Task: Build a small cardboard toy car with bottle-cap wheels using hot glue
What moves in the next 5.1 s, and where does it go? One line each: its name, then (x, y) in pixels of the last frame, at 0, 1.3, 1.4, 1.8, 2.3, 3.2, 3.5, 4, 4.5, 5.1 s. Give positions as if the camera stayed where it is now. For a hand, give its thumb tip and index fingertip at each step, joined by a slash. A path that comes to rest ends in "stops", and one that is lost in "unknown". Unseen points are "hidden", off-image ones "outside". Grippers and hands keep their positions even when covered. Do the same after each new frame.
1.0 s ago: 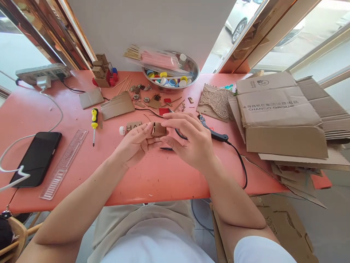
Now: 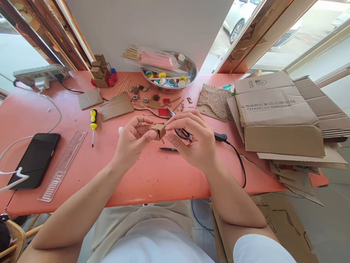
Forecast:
small folded cardboard piece: (159, 131) (161, 133) (163, 132) (163, 132) (162, 132) (163, 136) (163, 139) (158, 132) stops
left hand: (163, 129)/(150, 125) (168, 137)/(150, 129) (169, 135)/(152, 128) (163, 136)/(151, 130) (160, 133)/(150, 129) (171, 141)/(153, 133) (166, 133)/(158, 134) (158, 123)/(154, 131) (158, 121)/(157, 130) (160, 122)/(156, 132)
right hand: (162, 132)/(162, 134) (162, 133)/(160, 135) (163, 131)/(160, 132) (166, 132)/(156, 131) (166, 133)/(155, 132) (168, 134)/(157, 138) (164, 135)/(156, 137) (156, 140)/(157, 136) (159, 133)/(157, 135) (160, 133)/(157, 135)

